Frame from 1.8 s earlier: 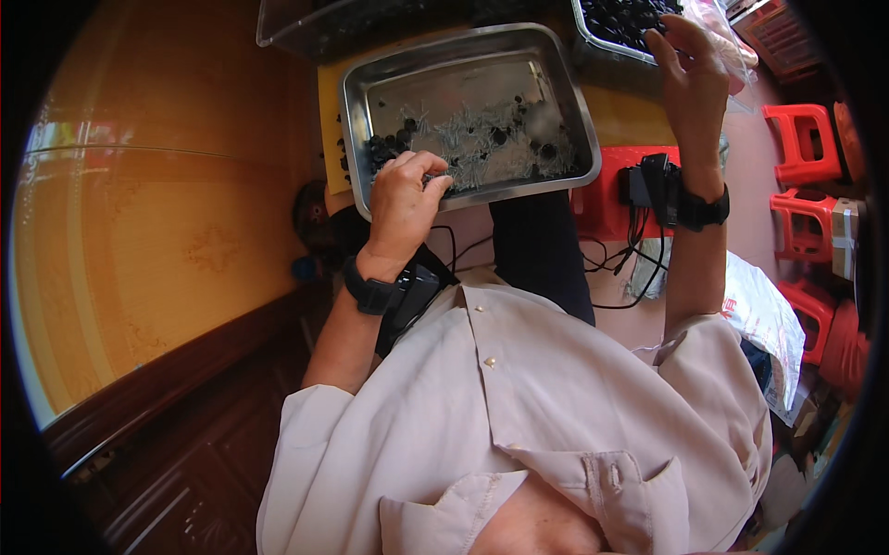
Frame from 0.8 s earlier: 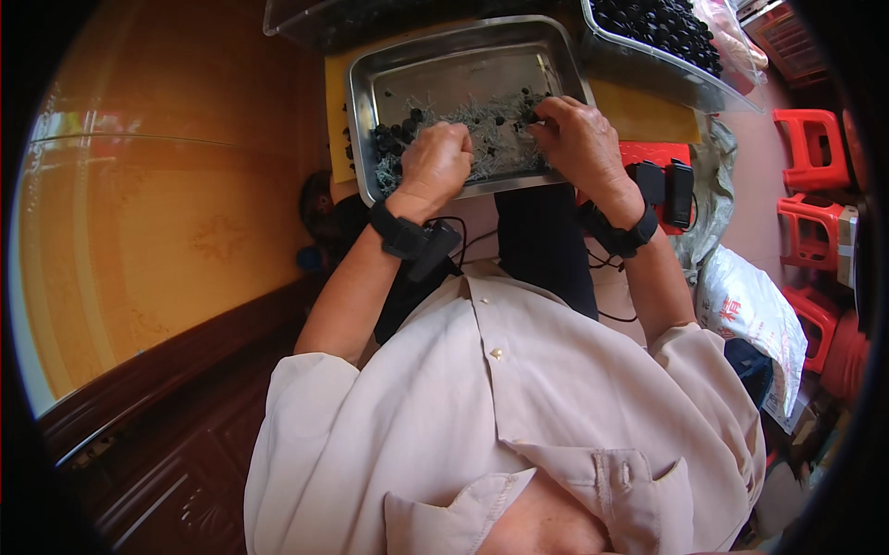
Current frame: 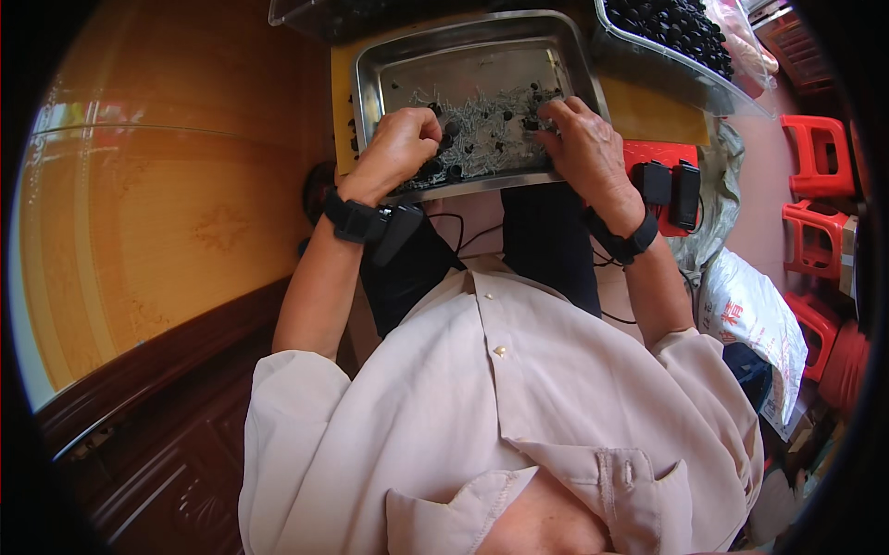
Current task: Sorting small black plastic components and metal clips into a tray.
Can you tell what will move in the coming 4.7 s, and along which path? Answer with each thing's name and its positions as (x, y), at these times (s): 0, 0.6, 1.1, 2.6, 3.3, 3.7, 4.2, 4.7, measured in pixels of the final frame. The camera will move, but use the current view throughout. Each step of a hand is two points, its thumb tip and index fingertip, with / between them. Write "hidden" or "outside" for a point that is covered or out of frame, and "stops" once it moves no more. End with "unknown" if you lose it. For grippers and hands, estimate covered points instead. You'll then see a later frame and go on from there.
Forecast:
small black plastic insert: hidden hidden hidden (471, 159) (492, 151) (494, 165) (515, 149) (497, 141)
left hand: (431, 148)/(434, 138) (432, 161)/(429, 148) (418, 172)/(413, 164) (465, 157)/(472, 146) (491, 162)/(485, 151) (493, 169)/(484, 154) (435, 120)/(431, 107) (484, 142)/(480, 134)
right hand: (542, 136)/(548, 124) (510, 144)/(509, 142) (501, 154)/(506, 148) (513, 130)/(513, 122) (501, 147)/(502, 140) (507, 160)/(504, 161) (528, 144)/(519, 136) (509, 140)/(499, 130)

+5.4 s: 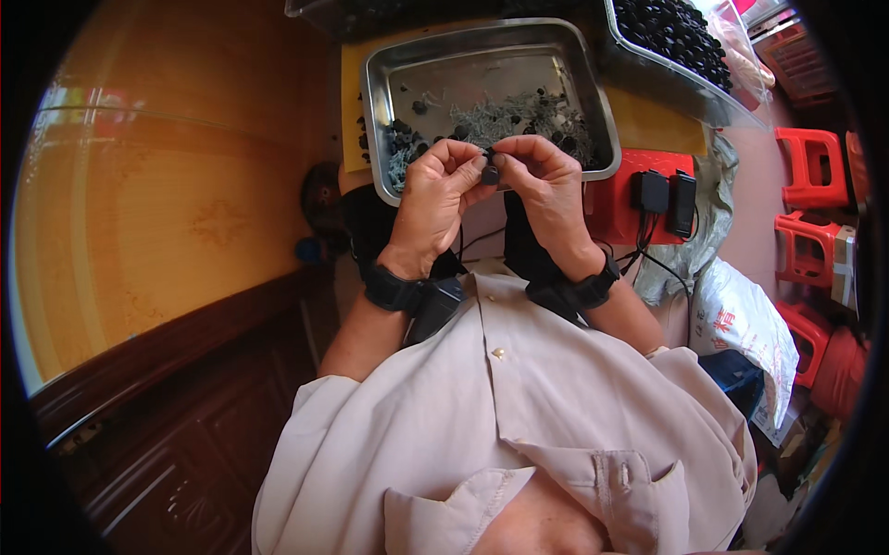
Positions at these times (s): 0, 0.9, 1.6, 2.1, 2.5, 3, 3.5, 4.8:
small black plastic insert: (490, 154) (506, 139) (503, 156) (496, 165) hidden hidden hidden hidden
round black plastic cap: (489, 175) hidden (491, 157) (481, 157) (481, 159) (482, 162) (490, 165) (496, 172)
left hand: (480, 160)/(480, 152) (485, 151)/(484, 133) (482, 162)/(486, 145) (468, 161)/(478, 145) (465, 161)/(473, 145) (470, 165)/(475, 149) (487, 172)/(483, 155) (489, 176)/(478, 147)
right hand: (499, 160)/(495, 150) (518, 145)/(512, 133) (519, 157)/(511, 142) (511, 158)/(508, 147) (500, 169)/(501, 156) (500, 170)/(501, 157) (506, 166)/(503, 158) (508, 171)/(512, 167)

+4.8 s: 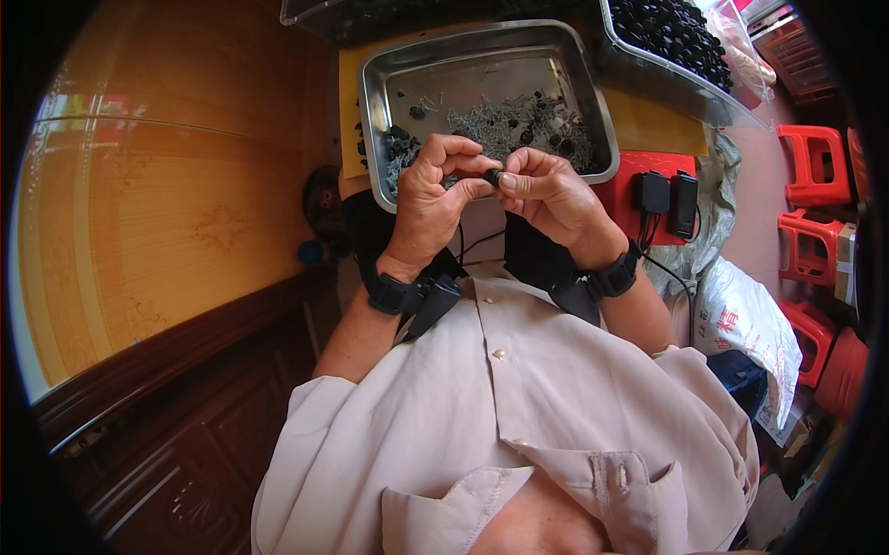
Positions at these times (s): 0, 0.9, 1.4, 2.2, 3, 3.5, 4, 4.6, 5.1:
small black plastic insert: hidden hidden hidden hidden hidden hidden (494, 147) (499, 159) (535, 149)
left hand: (486, 181)/(475, 151) (488, 174)/(471, 145) (491, 183)/(481, 156) (441, 134)/(432, 106) (456, 152)/(453, 136) (490, 159)/(481, 152) (496, 158)/(495, 142) (488, 161)/(495, 150) (429, 144)/(425, 126)
right hand: (505, 175)/(510, 172) (514, 165)/(513, 169) (510, 178)/(514, 177) (638, 83)/(629, 63) (516, 155)/(513, 148) (522, 146)/(517, 142) (518, 153)/(511, 140) (511, 154)/(510, 148) (550, 141)/(543, 137)

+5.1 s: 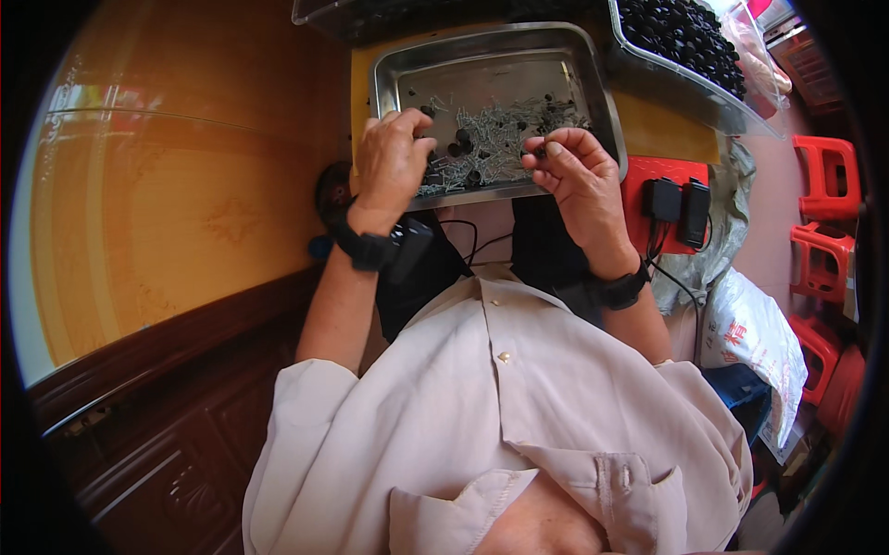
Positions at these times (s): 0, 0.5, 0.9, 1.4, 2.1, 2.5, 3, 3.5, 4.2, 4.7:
small black plastic insert: (540, 153) (535, 159) (526, 156) (513, 149) (510, 153) (498, 164) hidden hidden hidden hidden
round black plastic cap: hidden hidden hidden hidden (499, 164) (479, 166) (481, 168) (486, 172) stops
left hand: (437, 145)/(432, 127) (451, 158)/(448, 142) (462, 154)/(459, 141) (477, 155)/(475, 137) (493, 167)/(497, 155) (465, 167)/(473, 154) (463, 170)/(473, 154) (473, 176)/(479, 161) (485, 187)/(481, 163) (493, 189)/(481, 151)
right hand: (555, 145)/(548, 141) (549, 154)/(542, 145) (535, 158)/(530, 146) (524, 147)/(520, 140) (528, 152)/(518, 139) (506, 170)/(503, 156) (506, 175)/(500, 162) (503, 177)/(501, 163) (504, 174)/(502, 172) (509, 176)/(508, 175)

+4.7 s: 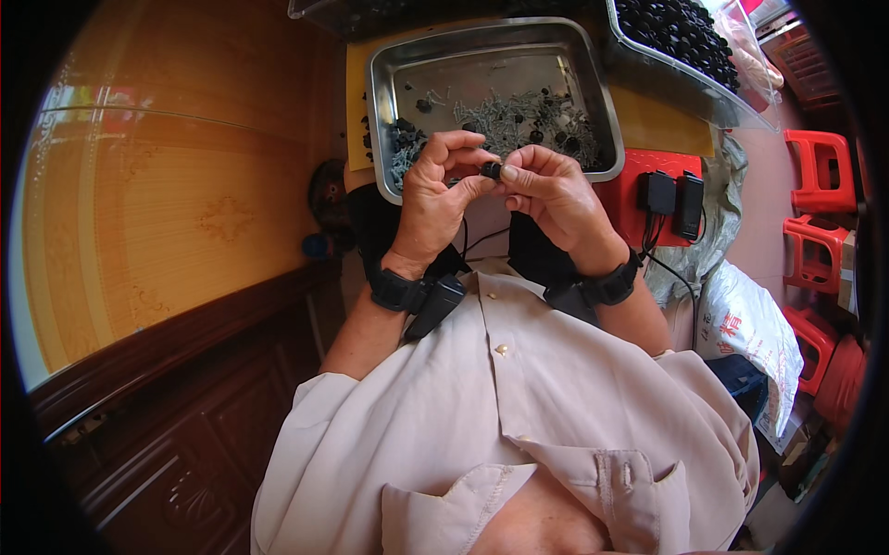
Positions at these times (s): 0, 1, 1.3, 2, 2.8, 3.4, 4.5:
round black plastic cap: (490, 169) (491, 175) (501, 152) hidden hidden hidden hidden
left hand: (493, 181)/(481, 143) (492, 182)/(482, 157) (495, 173)/(479, 132) (476, 161)/(468, 145) (447, 170)/(441, 160) (435, 137)/(433, 128) (461, 147)/(466, 142)
right hand: (510, 167)/(508, 167) (507, 172)/(511, 170) (520, 149)/(525, 145) (553, 141)/(550, 133) (518, 147)/(521, 139) (522, 133)/(525, 124) (497, 156)/(488, 149)

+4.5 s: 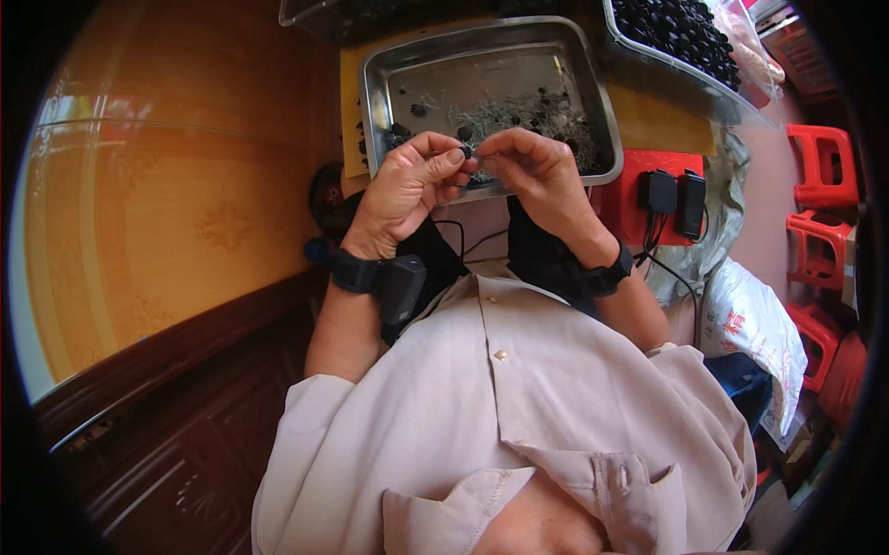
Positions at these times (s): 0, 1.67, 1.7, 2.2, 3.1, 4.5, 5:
small black plastic insert: (465, 151) (462, 159) (462, 159) (443, 146) (541, 125) (501, 149) (492, 155)
left hand: (454, 153)/(460, 147) (444, 160)/(456, 158) (446, 160)/(456, 156) (448, 155)/(445, 142) (466, 142)/(457, 123) (466, 157)/(476, 143) (465, 163)/(477, 149)
right hand: (491, 161)/(482, 155) (480, 165)/(479, 158) (480, 166)/(479, 158) (508, 157)/(504, 150) (559, 129)/(552, 123) (513, 149)/(510, 143) (500, 164)/(500, 154)

